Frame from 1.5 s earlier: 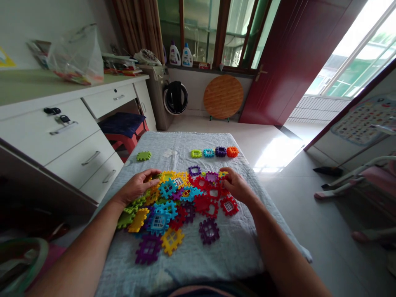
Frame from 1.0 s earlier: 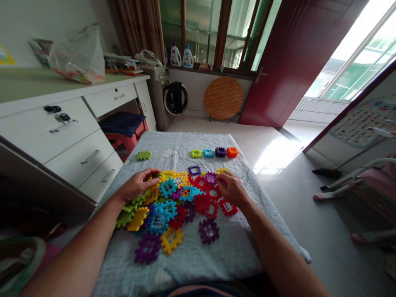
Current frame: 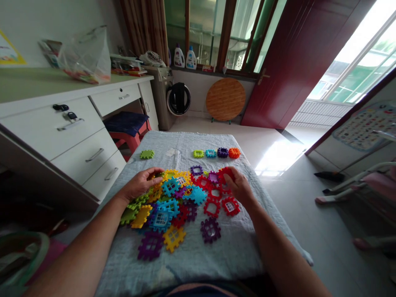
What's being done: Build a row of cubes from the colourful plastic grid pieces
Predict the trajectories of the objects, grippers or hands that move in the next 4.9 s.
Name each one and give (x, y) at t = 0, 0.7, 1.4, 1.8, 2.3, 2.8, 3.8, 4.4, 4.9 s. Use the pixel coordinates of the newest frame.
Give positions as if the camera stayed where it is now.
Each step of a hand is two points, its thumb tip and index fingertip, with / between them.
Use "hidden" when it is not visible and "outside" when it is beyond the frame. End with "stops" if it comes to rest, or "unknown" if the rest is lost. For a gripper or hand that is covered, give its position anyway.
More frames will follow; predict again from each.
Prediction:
red square frame piece: (225, 174) (215, 186) (215, 186) (215, 186) (216, 185) (219, 181) (216, 185) (214, 186) (214, 181)
right hand: (224, 176)/(222, 174) (224, 190)/(222, 177) (233, 176)/(227, 174) (227, 187)/(229, 175) (212, 192)/(218, 183) (219, 184)/(220, 182) (210, 194)/(216, 179) (208, 191)/(213, 180) (212, 185)/(213, 171)

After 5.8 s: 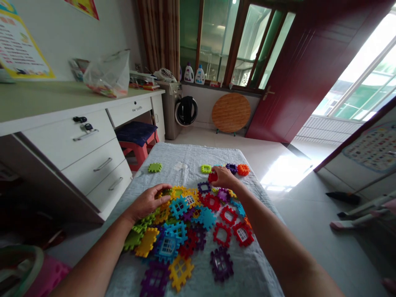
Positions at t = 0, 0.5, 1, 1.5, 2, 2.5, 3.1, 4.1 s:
red square frame piece: (213, 177) (193, 168) stops
purple square frame piece: (204, 187) (204, 187) (204, 187) (204, 187) (204, 187) (202, 187) (210, 180) (231, 166)
right hand: (212, 183)/(211, 171) (192, 173)/(193, 162) (192, 175)/(193, 161) (224, 183)/(221, 175) (216, 198)/(214, 196) (209, 196)/(202, 182) (213, 187)/(208, 174) (232, 171)/(228, 163)

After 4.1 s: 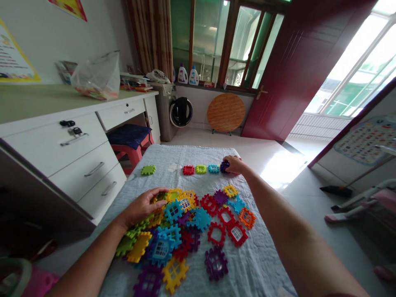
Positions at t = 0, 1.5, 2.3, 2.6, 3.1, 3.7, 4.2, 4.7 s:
yellow grid piece: (230, 191) (231, 191) (235, 187) (232, 187) (225, 193) (187, 203) (204, 191) (215, 186)
right hand: (227, 170)/(223, 162) (235, 193)/(229, 184) (236, 194)/(235, 183) (230, 193)/(231, 182) (224, 199)/(222, 188) (189, 214)/(182, 197) (204, 194)/(198, 188) (213, 188)/(209, 185)

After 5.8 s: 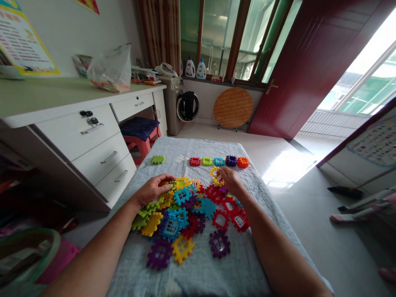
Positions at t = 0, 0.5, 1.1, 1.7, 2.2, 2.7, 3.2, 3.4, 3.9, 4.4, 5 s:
yellow grid piece: (218, 182) (218, 182) (219, 181) (216, 177) (204, 173) (188, 159) (181, 162) stops
yellow window grid piece: (215, 172) (219, 181) (221, 177) (216, 175) (204, 172) (188, 158) (181, 161) (182, 161) (180, 159) stops
right hand: (220, 170)/(217, 176) (222, 178)/(223, 175) (222, 186)/(216, 175) (218, 184)/(214, 175) (203, 181)/(204, 171) (188, 166)/(190, 157) (181, 163)/(184, 155) (182, 160)/(185, 154) (180, 167)/(183, 159) (202, 157)/(203, 149) (228, 173)/(225, 169)

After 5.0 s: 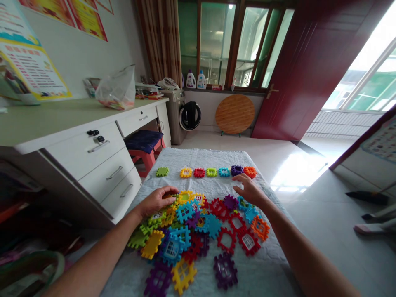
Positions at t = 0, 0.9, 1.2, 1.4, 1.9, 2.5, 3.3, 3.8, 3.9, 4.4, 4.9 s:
lime green grid piece: hidden hidden hidden hidden hidden hidden hidden hidden (165, 200) (167, 206) (165, 191)
left hand: (176, 198)/(179, 193) (182, 179)/(188, 169) unknown
right hand: (235, 186)/(231, 181) (244, 188)/(242, 188) (244, 189)/(241, 187) stops

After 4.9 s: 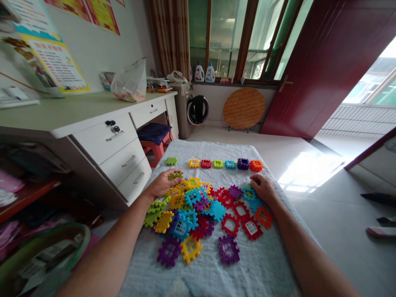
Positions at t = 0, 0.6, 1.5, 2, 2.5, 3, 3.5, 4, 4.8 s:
lime green grid piece: (175, 177) (178, 175) (179, 178) (180, 179) (184, 180) stops
yellow toothed grid piece: hidden hidden (168, 180) (175, 186) (178, 178) (181, 191) (183, 191) (183, 191) (171, 175)
left hand: (184, 179)/(183, 174) (185, 177)/(183, 168) (171, 187)/(170, 184) (172, 189)/(173, 188) (177, 183)/(184, 178) (172, 203)/(190, 188) (176, 204)/(190, 188) (182, 201)/(190, 189) (176, 181)/(173, 170)

